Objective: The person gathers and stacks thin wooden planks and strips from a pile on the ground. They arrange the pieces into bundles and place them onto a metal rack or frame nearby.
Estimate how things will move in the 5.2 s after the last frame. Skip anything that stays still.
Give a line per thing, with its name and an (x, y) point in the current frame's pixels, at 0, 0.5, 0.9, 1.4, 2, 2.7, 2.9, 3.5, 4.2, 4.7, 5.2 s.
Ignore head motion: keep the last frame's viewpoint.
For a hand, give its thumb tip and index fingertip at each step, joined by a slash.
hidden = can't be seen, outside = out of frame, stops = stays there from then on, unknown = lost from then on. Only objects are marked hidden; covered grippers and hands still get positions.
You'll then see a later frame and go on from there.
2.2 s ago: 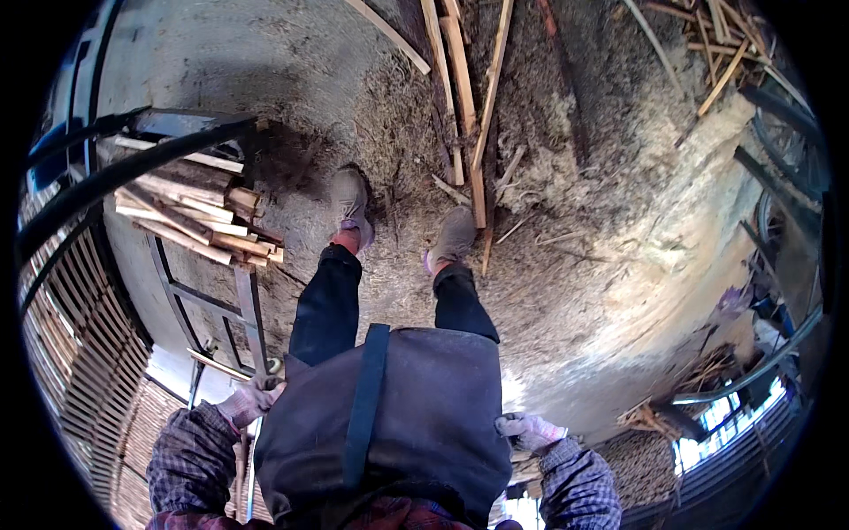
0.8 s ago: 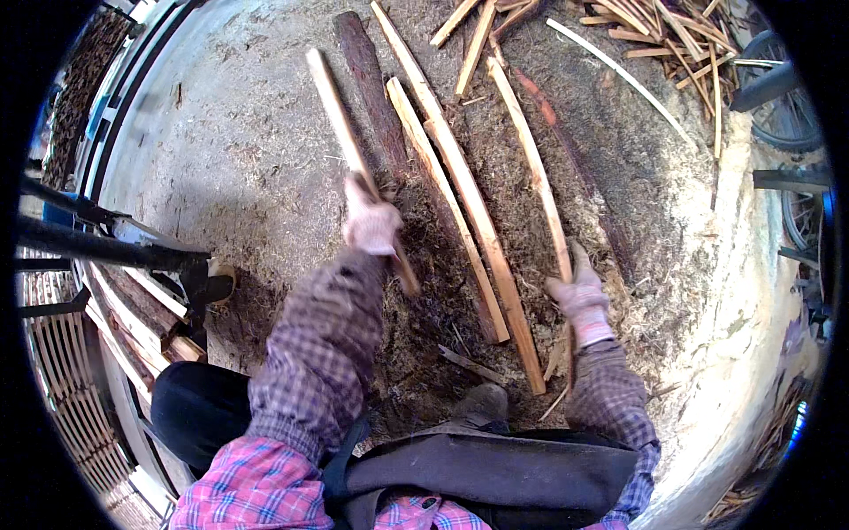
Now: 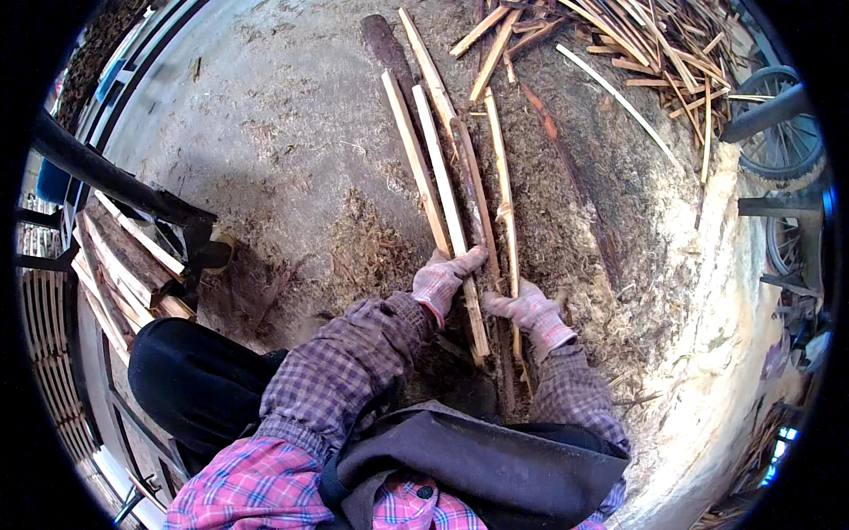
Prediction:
bundle of wooden strips: (458, 219) (495, 264) (581, 224) (574, 180) (395, 150) (368, 171) (381, 170) (382, 171) (392, 155) (441, 215) (403, 136)
thin knobbly wooden strip: (507, 219) (535, 262) (638, 217) (645, 169) (397, 114) (423, 150) (423, 150) (423, 150) (423, 150) (456, 223) hidden
thin brown stick: hidden hidden hidden hidden (561, 277) (577, 246) (613, 183) (544, 89) (419, 96) hidden hidden
reddish bark-covered strip: (573, 172) (573, 172) (573, 172) (573, 172) (573, 172) (573, 172) (573, 172) (537, 90) (412, 91) (452, 176) hidden
left hand: (481, 249)/(468, 245) (526, 328)/(521, 308) (598, 324)/(584, 274) (581, 253)/(559, 189) (383, 154)/(396, 155) (375, 156)/(378, 161) (388, 155)/(389, 160) (396, 161)/(379, 164) (416, 161)/(400, 160) (459, 263)/(469, 260) (420, 159)/(420, 155)
right hand: (483, 299)/(493, 287) (521, 366)/(525, 337) (562, 372)/(588, 318) (523, 270)/(557, 229) (386, 211)/(420, 153) (606, 281)/(616, 251) (596, 252)/(629, 237) (517, 125)/(544, 120) (437, 162)/(455, 150) (467, 283)/(482, 253) (432, 175)/(448, 152)

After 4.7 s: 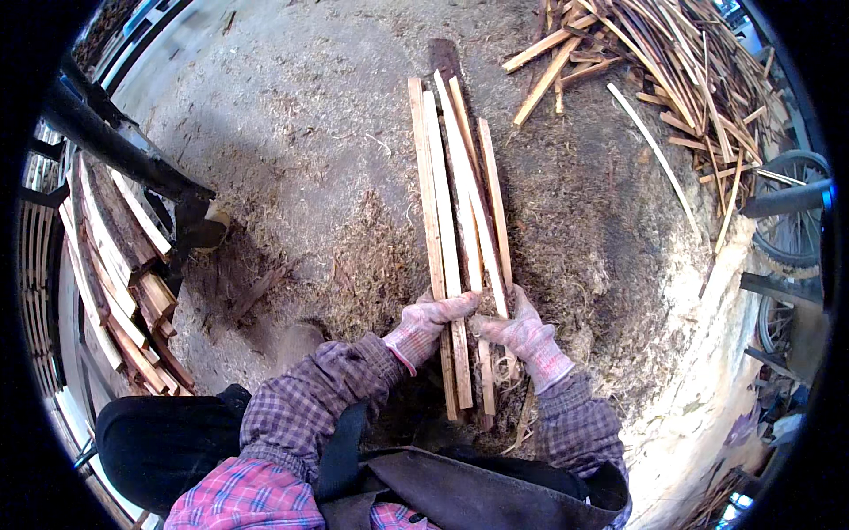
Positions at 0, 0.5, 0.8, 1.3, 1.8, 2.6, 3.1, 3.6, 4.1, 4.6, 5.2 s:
bundle of wooden strips: (462, 245) (437, 154) (436, 143) (428, 211) (435, 219) (368, 232) (377, 201) (395, 154) (410, 146) (397, 152) (404, 157)
wide dark bark slab: (446, 64) hidden hidden hidden hidden (480, 190) (565, 229) (569, 228) (520, 261) (445, 130) (455, 121)
small bunch of pale wooden slats: (548, 69) (548, 69) (548, 69) (548, 69) (548, 69) (548, 69) (548, 69) (548, 69) (548, 69) (548, 69) (538, 43)
left hand: (468, 297)/(476, 293) (453, 180)/(450, 172) (445, 135)/(437, 132) (440, 229)/(449, 233) (423, 263)/(438, 257) (329, 262)/(382, 255) (352, 198)/(379, 198) (396, 163)/(403, 164) (418, 152)/(418, 154) (411, 161)/(402, 153) (410, 183)/(395, 178)
right hand: (472, 318)/(490, 286) (461, 199)/(478, 174) (446, 164)/(482, 145) (476, 243)/(449, 237) (443, 277)/(470, 240) (441, 218)/(489, 177) (527, 245)/(590, 223) (543, 240)/(599, 219) (545, 194)/(583, 182) (438, 42)/(463, 40) (527, 68)/(576, 74)

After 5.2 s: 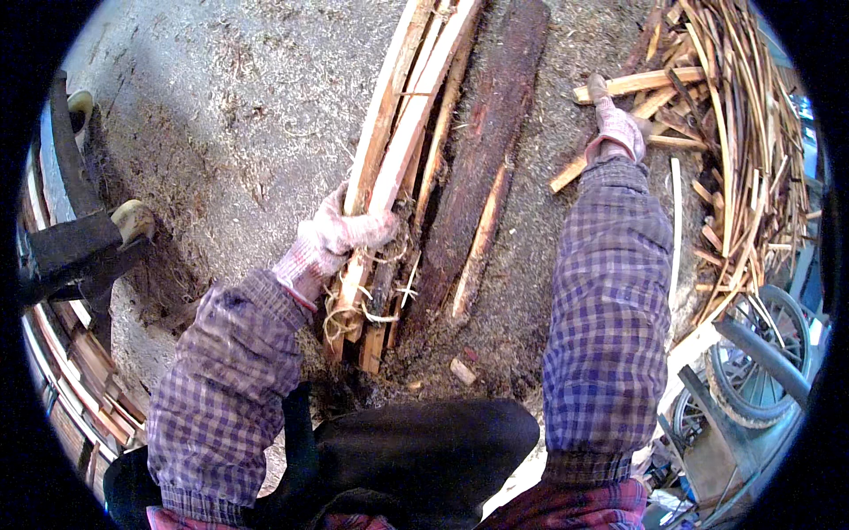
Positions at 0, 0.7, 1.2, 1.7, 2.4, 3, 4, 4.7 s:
bundle of wooden strips: (391, 166) (366, 163) (393, 151) (366, 140) (443, 270) (435, 279) (434, 259) (443, 283)
small bunch of pale wooden slats: (643, 95) (638, 88) (649, 115) (624, 140) (518, 256) (512, 240) (501, 254) (501, 254)
left hand: (388, 218)/(373, 185) (329, 202)/(343, 191) (378, 199)/(370, 178) (328, 182)/(341, 175) (450, 313)/(443, 276) (438, 317)/(427, 289) (427, 322)/(417, 285) (452, 273)/(451, 276)
right hand: (602, 95)/(651, 132) (578, 83)/(633, 109) (599, 122)/(641, 142) (577, 158)/(633, 177) (445, 349)/(514, 337) (477, 306)/(524, 306) (587, 256)/(612, 252) (543, 358)/(562, 335)

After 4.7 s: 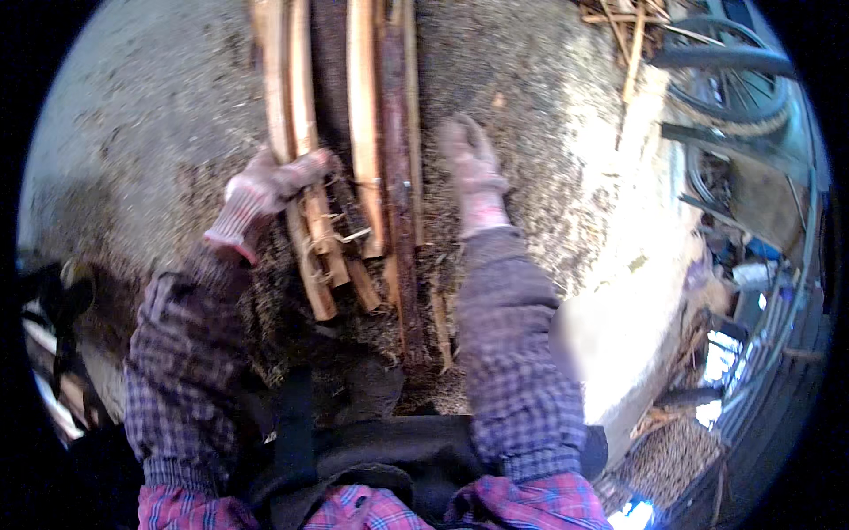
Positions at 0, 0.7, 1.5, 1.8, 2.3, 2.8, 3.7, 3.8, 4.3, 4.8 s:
bundle of wooden strips: (299, 146) (278, 144) (289, 138) (291, 149) (272, 163) (275, 198) outside hidden hidden hidden
small bunch of pale wooden slats: (366, 119) (300, 116) (314, 114) (311, 124) (266, 149) (281, 230) (252, 445) (296, 493) hidden hidden
left hand: (287, 125)/(309, 141) (241, 164)/(265, 168) (283, 182)/(280, 173) (267, 189)/(278, 190) (224, 192)/(255, 192) (233, 206)/(255, 210) outside unknown
right hand: (439, 136)/(456, 116) (346, 134)/(303, 143) (332, 151)/(337, 150) (329, 165)/(325, 164) (308, 151)/(281, 163) (357, 177)/(320, 164) outside outside unknown

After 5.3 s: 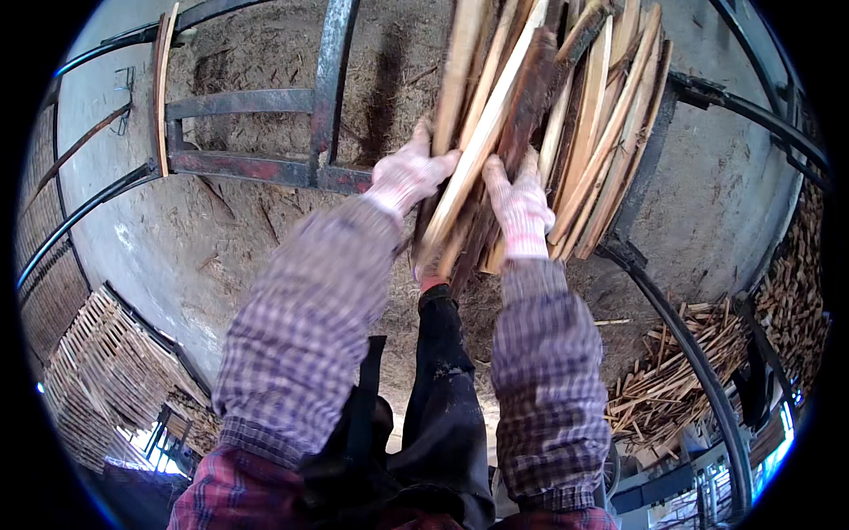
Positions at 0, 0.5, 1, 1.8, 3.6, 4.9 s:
bundle of wooden strips: (480, 126) (480, 138) (491, 141) (491, 141) hidden hidden
small bunch of pale wooden slats: (484, 132) (490, 132) (496, 156) hidden hidden hidden
bunch of bark-edged wooden strips: hidden hidden hidden hidden (651, 374) (676, 368)
left hand: (454, 154)/(423, 127) (439, 182)/(416, 152) (322, 240)/(315, 216) (447, 321)/(441, 292) (663, 373)/(661, 360) (655, 369)/(648, 362)
right hand: (492, 163)/(538, 157) (474, 169)/(534, 150) (438, 332)/(476, 325) (423, 442)/(427, 442) (634, 397)/(634, 407) (639, 393)/(642, 400)

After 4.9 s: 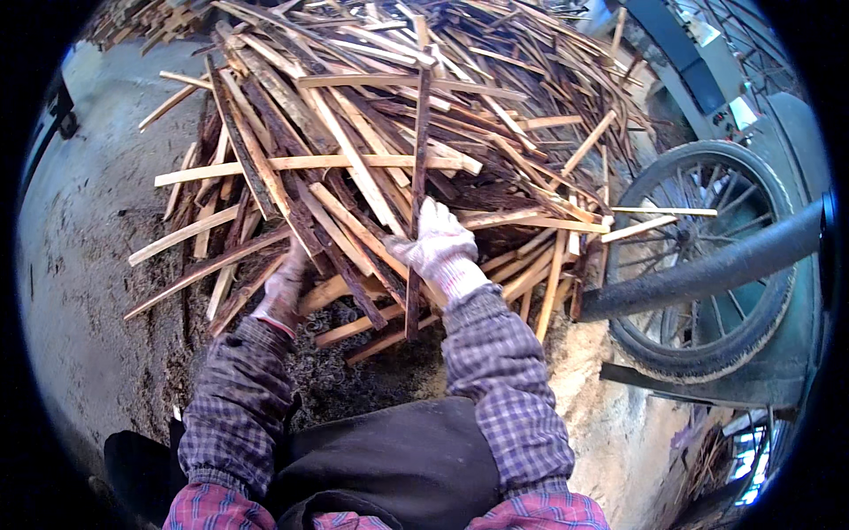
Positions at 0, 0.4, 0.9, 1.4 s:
bunch of bark-edged wooden strips: (263, 166) (266, 181) (267, 164) (256, 130)
left hand: (291, 235)/(319, 241) (262, 261)/(282, 256) (297, 198)/(297, 209) (313, 252)/(296, 228)
right hand: (393, 239)/(436, 200) (442, 156)/(448, 148) (428, 118)/(450, 94) (407, 99)/(429, 94)

